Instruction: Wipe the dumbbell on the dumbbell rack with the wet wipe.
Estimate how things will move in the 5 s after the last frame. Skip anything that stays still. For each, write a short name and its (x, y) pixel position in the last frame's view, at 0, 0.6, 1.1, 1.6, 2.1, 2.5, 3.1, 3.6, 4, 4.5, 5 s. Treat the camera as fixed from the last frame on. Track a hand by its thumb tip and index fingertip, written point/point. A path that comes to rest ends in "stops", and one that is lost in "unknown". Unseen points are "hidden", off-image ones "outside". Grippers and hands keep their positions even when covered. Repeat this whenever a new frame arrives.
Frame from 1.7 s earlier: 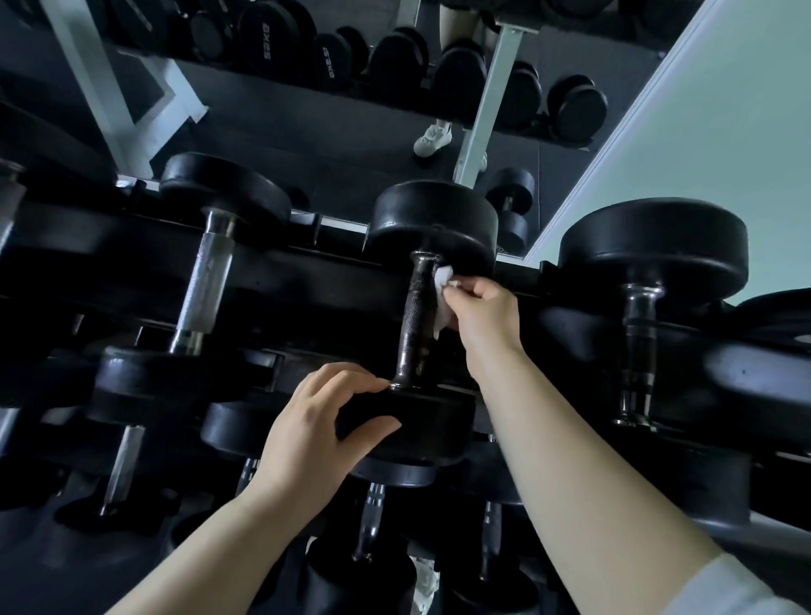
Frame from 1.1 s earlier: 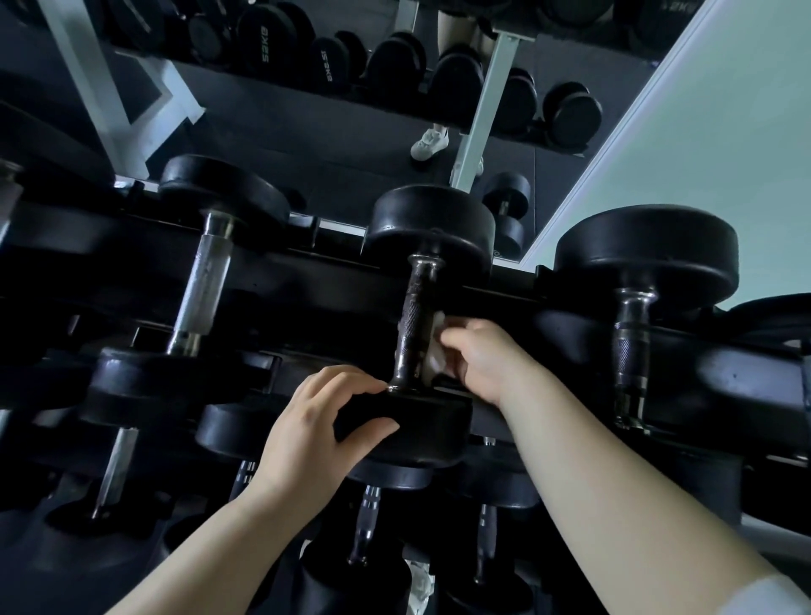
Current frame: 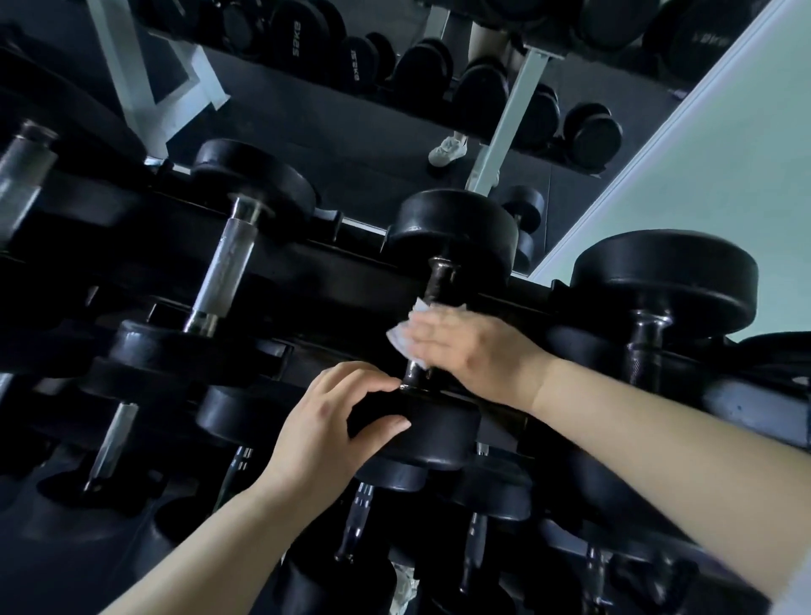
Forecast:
white wet wipe: (407, 334) (416, 285) (409, 318) (418, 349) (447, 351) (448, 323) (411, 315) (393, 352) (406, 309) (435, 334) (338, 430)
left hand: (409, 419)/(403, 376) (410, 421)/(400, 373) (414, 423)/(400, 375) (409, 419)/(401, 375) (409, 418)/(401, 373) (409, 419)/(401, 375) (392, 432)/(389, 364) (388, 438)/(381, 366) (387, 439)/(393, 378) (378, 400)/(378, 378) (317, 386)/(349, 395)
right hand: (434, 340)/(405, 337) (429, 285)/(412, 296) (437, 323)/(407, 322) (423, 343)/(422, 356) (451, 330)/(443, 350) (452, 300)/(447, 300) (418, 332)/(413, 334) (403, 357)/(398, 370) (419, 312)/(407, 326) (440, 320)/(428, 311) (331, 404)/(329, 412)

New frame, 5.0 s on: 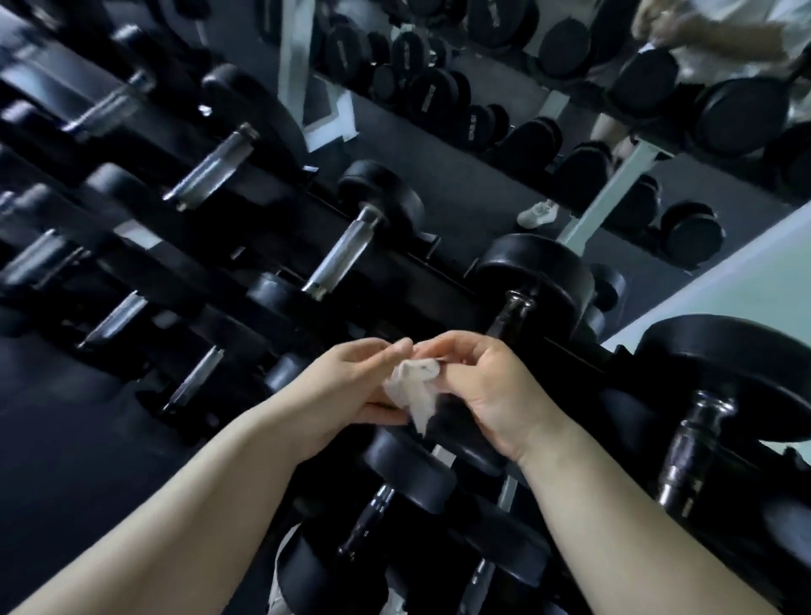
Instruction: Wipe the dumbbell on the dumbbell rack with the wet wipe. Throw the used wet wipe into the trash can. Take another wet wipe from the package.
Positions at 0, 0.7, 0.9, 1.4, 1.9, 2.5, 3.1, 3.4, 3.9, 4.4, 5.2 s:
white wet wipe: (413, 385) outside outside outside outside outside hidden hidden hidden hidden hidden
left hand: (412, 343)/(425, 367) outside outside outside outside outside outside outside outside outside outside
right hand: (410, 369)/(414, 365) outside outside outside outside outside outside outside outside outside outside

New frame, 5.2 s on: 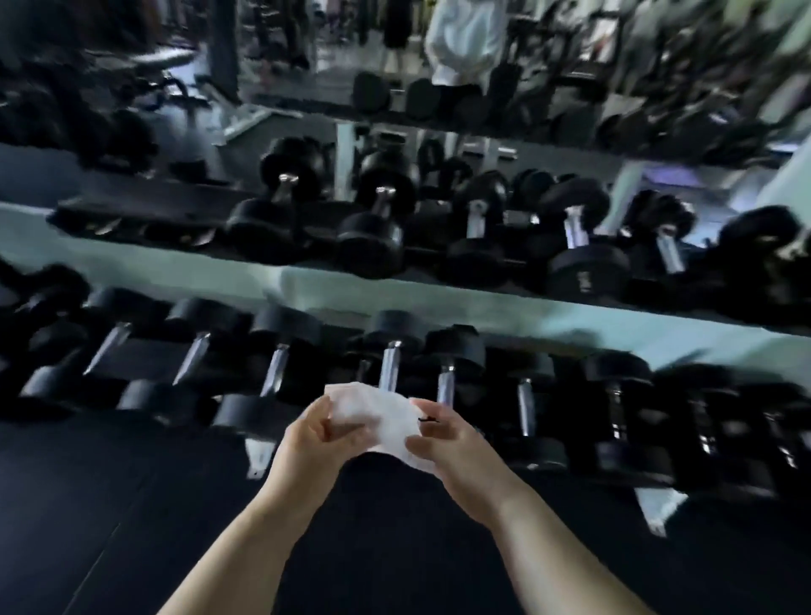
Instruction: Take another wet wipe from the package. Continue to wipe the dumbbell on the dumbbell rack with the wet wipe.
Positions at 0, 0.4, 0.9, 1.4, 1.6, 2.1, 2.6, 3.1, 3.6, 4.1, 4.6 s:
white wet wipe: (380, 421) (638, 385) (709, 324) (755, 276) (784, 255) (755, 234) (679, 246) (666, 234) (666, 255) (661, 251) (664, 244)
left hand: (379, 432)/(374, 410) (620, 366)/(623, 336) (698, 298)/(699, 302) (739, 257)/(754, 253) (741, 245)/(759, 240) (713, 279)/(698, 268) (716, 268)/(690, 268) (713, 268)/(684, 258) stops
right hand: (396, 442)/(395, 406) (653, 400)/(659, 374) (720, 330)/(728, 326) (752, 283)/(761, 280) (775, 257)/(786, 256) (740, 232)/(745, 231) (685, 248)/(670, 251) (674, 239)/(660, 244) (683, 257)/(665, 263) (676, 249)/(659, 259) (680, 247)/(660, 260)

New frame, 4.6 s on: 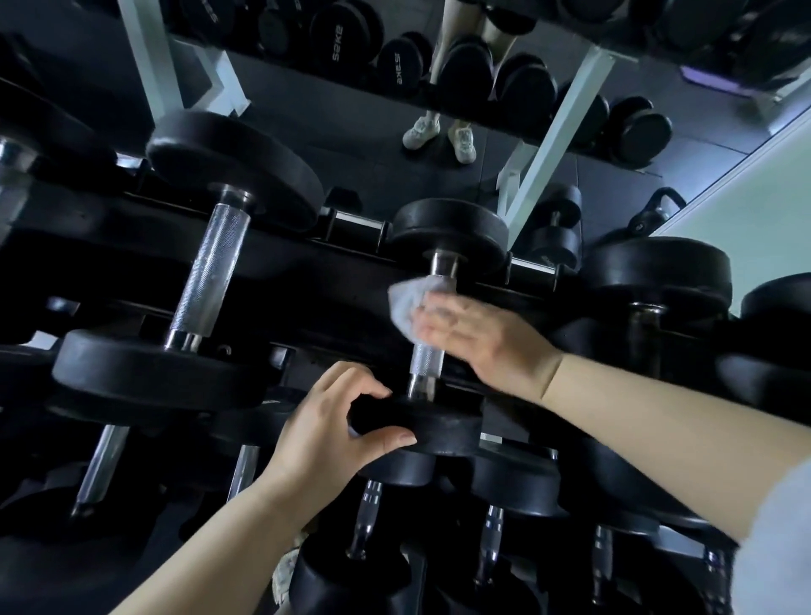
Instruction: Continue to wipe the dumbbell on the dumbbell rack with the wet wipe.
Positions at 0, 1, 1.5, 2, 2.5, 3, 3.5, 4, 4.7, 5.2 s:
white wet wipe: (414, 304) (492, 298) (455, 353) (449, 343) (462, 332) (458, 316) (462, 355) (401, 346) (390, 365) (409, 313)
left hand: (422, 445)/(391, 384) (421, 440)/(392, 407) (414, 433)/(388, 407) (422, 443)/(389, 406) (417, 443)/(394, 392) (412, 441)/(392, 408) (415, 442)/(392, 403) (412, 438)/(390, 380) stops
right hand: (444, 319)/(419, 327) (518, 325)/(508, 284) (458, 358)/(432, 340) (444, 336)/(442, 356) (472, 342)/(448, 342) (466, 321)/(452, 313) (467, 356)/(435, 347) (442, 356)/(417, 359) (439, 368)/(412, 373) (454, 335)/(421, 329)

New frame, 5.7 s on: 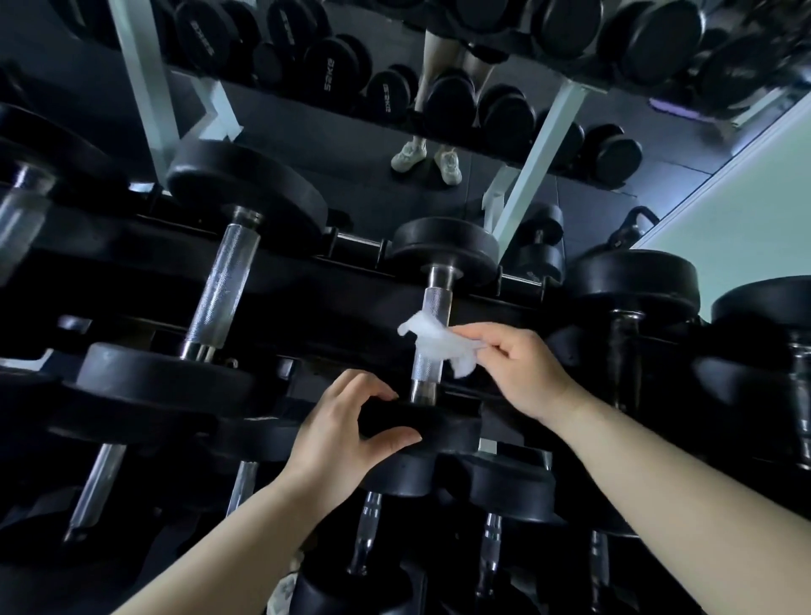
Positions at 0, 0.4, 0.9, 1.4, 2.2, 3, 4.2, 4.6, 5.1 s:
white wet wipe: (441, 342) (450, 324) (424, 336) (416, 348) (436, 324) (468, 381) (445, 320) (422, 285) (398, 373)
right hand: (475, 342)/(441, 331) (484, 299)/(461, 295) (418, 362)/(425, 345) (430, 350)/(425, 358) (448, 326)/(434, 327) (477, 395)/(480, 397) (442, 303)/(435, 301) (426, 295)/(421, 293) (409, 368)/(401, 378)

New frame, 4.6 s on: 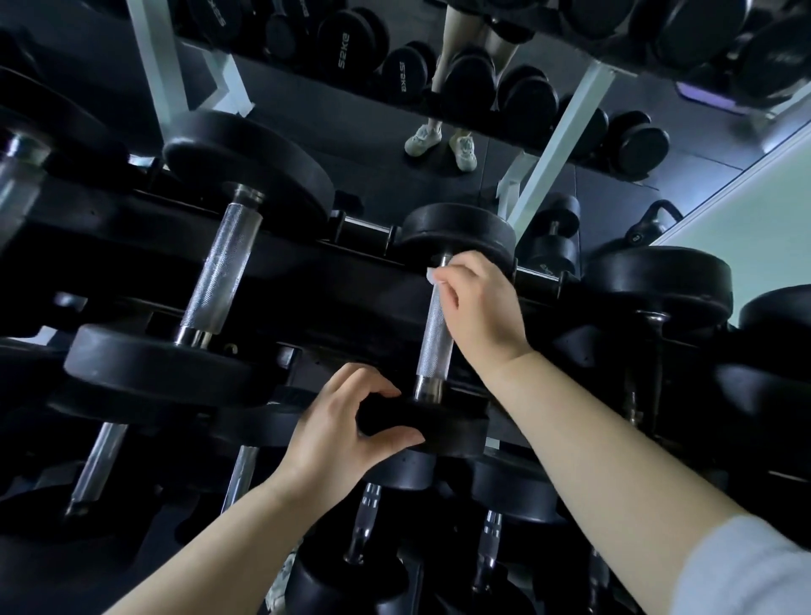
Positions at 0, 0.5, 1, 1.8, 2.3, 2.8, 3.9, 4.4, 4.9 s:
white wet wipe: (433, 275) (403, 368) (414, 322) (473, 366) (383, 324) (202, 279) (171, 287) (203, 235) (278, 225)
left hand: (425, 436)/(403, 397) (424, 441)/(404, 400) (425, 441)/(403, 402) (438, 442)/(407, 400) (234, 389)/(243, 367) (112, 343)/(112, 330) (111, 340)/(111, 328) (110, 337)/(117, 321) (115, 339)/(125, 316)
right hand: (437, 286)/(431, 284) (416, 364)/(406, 373) (424, 324)/(414, 332) (474, 343)/(466, 343) (407, 297)/(401, 283) (242, 259)/(192, 241) (177, 279)/(182, 298) (225, 239)/(205, 248) (288, 230)/(287, 225)

